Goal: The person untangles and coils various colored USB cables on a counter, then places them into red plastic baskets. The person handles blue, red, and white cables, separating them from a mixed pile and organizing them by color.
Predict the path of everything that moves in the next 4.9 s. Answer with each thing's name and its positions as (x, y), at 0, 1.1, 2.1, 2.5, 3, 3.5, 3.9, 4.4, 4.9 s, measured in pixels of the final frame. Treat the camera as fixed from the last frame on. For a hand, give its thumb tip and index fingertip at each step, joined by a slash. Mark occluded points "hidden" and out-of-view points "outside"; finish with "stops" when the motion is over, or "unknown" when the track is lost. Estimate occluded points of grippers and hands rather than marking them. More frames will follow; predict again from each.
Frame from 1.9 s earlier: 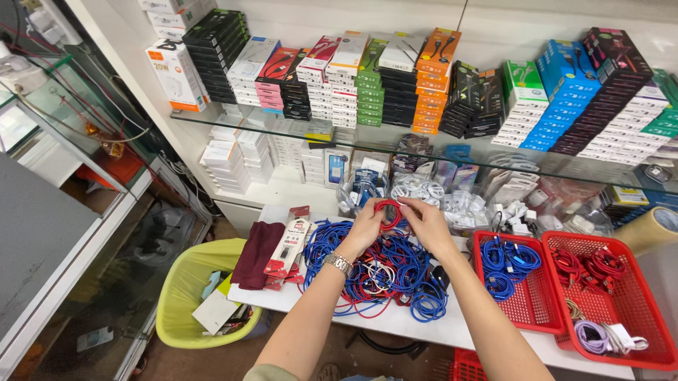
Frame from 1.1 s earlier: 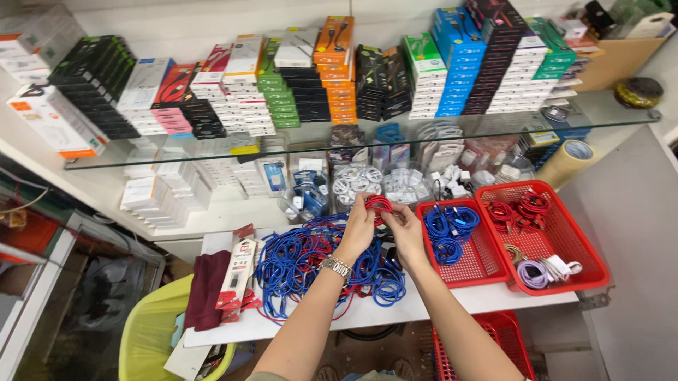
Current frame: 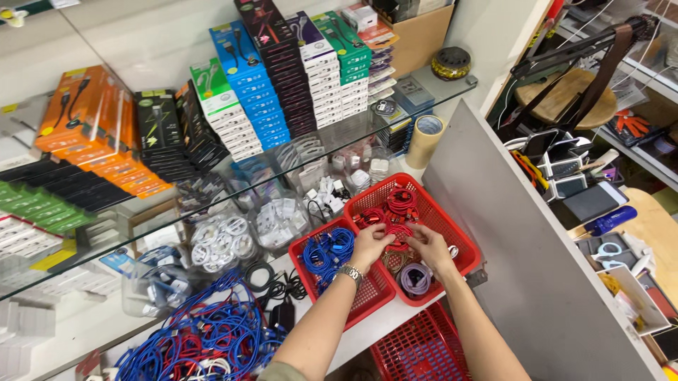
red coiled USB cable: (398, 236) hidden (422, 232) stops
blue USB cable: hidden hidden hidden (154, 360) (114, 344) (142, 308) (133, 328) (127, 312) (100, 322)
left hand: (392, 238)/(384, 227) (370, 219)/(378, 214) (145, 333)/(155, 321) (111, 376)/(123, 363) (112, 360)/(119, 335) (125, 333)/(132, 327) (108, 334)/(121, 326) (119, 346)/(132, 343) (95, 361)/(129, 359)
right hand: (407, 241)/(407, 225) (381, 211)/(383, 205) (174, 336)/(177, 327) outside/(160, 372) (113, 348)/(118, 340) (182, 281)/(180, 265) (155, 338)/(156, 332) (156, 272)/(163, 270) (135, 301)/(134, 302)

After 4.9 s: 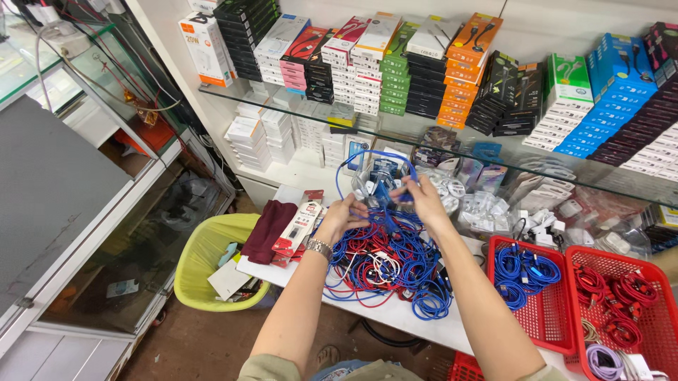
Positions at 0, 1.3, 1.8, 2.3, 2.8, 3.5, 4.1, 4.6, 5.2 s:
blue USB cable: (377, 175) (393, 194) (412, 192) (388, 184) (376, 200) (368, 206) (390, 198) (385, 209) (377, 214)
left hand: (350, 194)/(363, 209) (383, 194)/(389, 195) (397, 191)/(396, 205) (393, 186)/(400, 188) (381, 186)/(391, 184) (370, 205)/(366, 206) (356, 197)/(361, 193) (346, 171)/(356, 173) (350, 155)/(360, 159)
right hand: (413, 180)/(406, 180) (416, 196)/(409, 199) (433, 192)/(427, 194) (414, 195)/(406, 196) (407, 213)/(400, 200) (383, 214)/(386, 213) (443, 203)/(435, 207) (459, 220)/(452, 225) (461, 301)/(457, 292)

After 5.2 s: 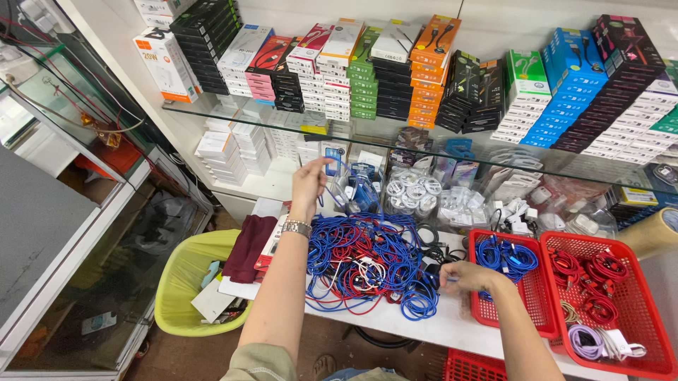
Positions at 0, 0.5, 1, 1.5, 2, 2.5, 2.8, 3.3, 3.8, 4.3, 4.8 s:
blue USB cable: (355, 215) (382, 209) (395, 200) (397, 192) (383, 185) (355, 195) (342, 192) (347, 194) (378, 207) (384, 215) (373, 192)
left hand: (321, 159)/(332, 162) (353, 183)/(352, 187) (363, 195)/(361, 202) (371, 200)/(360, 213) (376, 198)/(377, 217) (360, 171)/(364, 183) (340, 170)/(348, 177) (354, 171)/(364, 178) (377, 193)/(387, 202) (377, 217)/(365, 231) (350, 158)/(357, 163)
right hand: (446, 290)/(442, 282) (443, 224)/(430, 229) (433, 201)/(428, 201) (433, 186)/(430, 190) (428, 162)/(424, 164) (347, 250)/(342, 261) (367, 241)/(364, 251) (350, 264)/(343, 267) (392, 207)/(385, 209) (396, 207)/(393, 213) (395, 212)/(381, 218)

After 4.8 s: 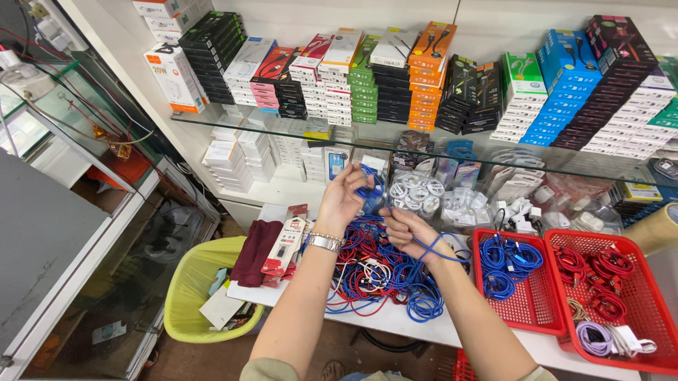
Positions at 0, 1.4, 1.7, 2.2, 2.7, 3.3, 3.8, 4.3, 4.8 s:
blue USB cable: (373, 190) (380, 206) (373, 201) (369, 214) (373, 223) (348, 171) (339, 199) (357, 178) (378, 224)
left hand: (350, 159)/(357, 163) (383, 202)/(380, 217) (362, 195)/(361, 211) (343, 232)/(339, 235) (368, 232)/(360, 245) (356, 166)/(362, 166) (348, 208)/(340, 201) (357, 167)/(366, 167) (376, 229)/(371, 243)
right hand: (395, 210)/(381, 216) (384, 215)/(378, 209) (402, 214)/(408, 203) (428, 181)/(415, 183) (387, 233)/(383, 215) (360, 240)/(349, 247) (424, 205)/(420, 205) (371, 238)/(368, 243) (402, 222)/(396, 219)

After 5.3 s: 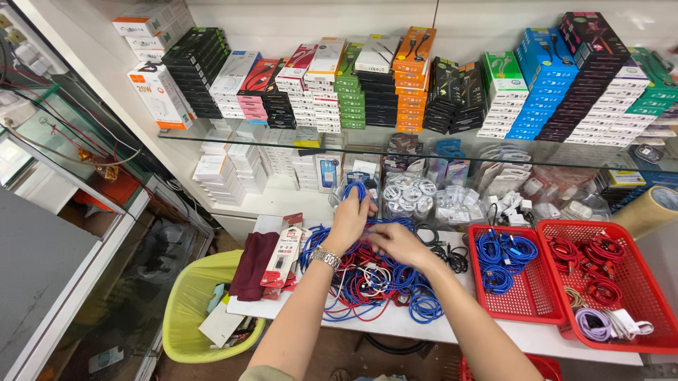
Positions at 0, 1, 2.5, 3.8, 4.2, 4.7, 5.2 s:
blue USB cable: (357, 195) (368, 215) (501, 274) (494, 276) stops
blue USB cable: hidden hidden hidden hidden (332, 235) (362, 189) (354, 197)
left hand: (367, 197)/(367, 198) (366, 218)/(363, 208) (486, 263)/(491, 260) (336, 227)/(336, 226) (326, 255)/(320, 258) (317, 192)/(321, 198) (331, 175)/(339, 179)
right hand: (369, 237)/(368, 241) (383, 214)/(385, 207) (504, 280)/(512, 277) (360, 249)/(358, 243) (347, 247)/(347, 242) (392, 168)/(395, 172) (384, 219)/(384, 218)

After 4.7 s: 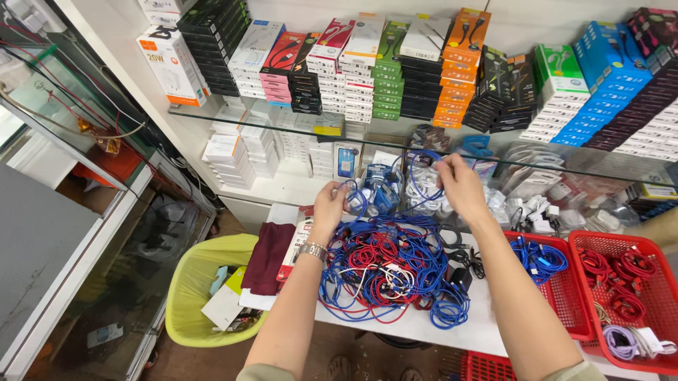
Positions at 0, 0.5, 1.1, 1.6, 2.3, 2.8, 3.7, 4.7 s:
blue USB cable: (397, 185) (390, 195) (418, 206) (400, 218) (428, 215) (444, 215) (402, 203) (321, 172)
left hand: (346, 185)/(349, 191) (370, 170)/(377, 175) (367, 203)/(365, 200) (373, 194)/(378, 195) (370, 229)/(371, 231) (438, 207)/(430, 210) (427, 203)/(426, 212) (313, 157)/(318, 154)
right hand: (437, 167)/(437, 170) (419, 220)/(416, 217) (483, 192)/(482, 189) (442, 228)/(438, 237) (479, 181)/(474, 188) (451, 211)/(460, 225) (435, 238)/(442, 239) (478, 224)/(469, 233)

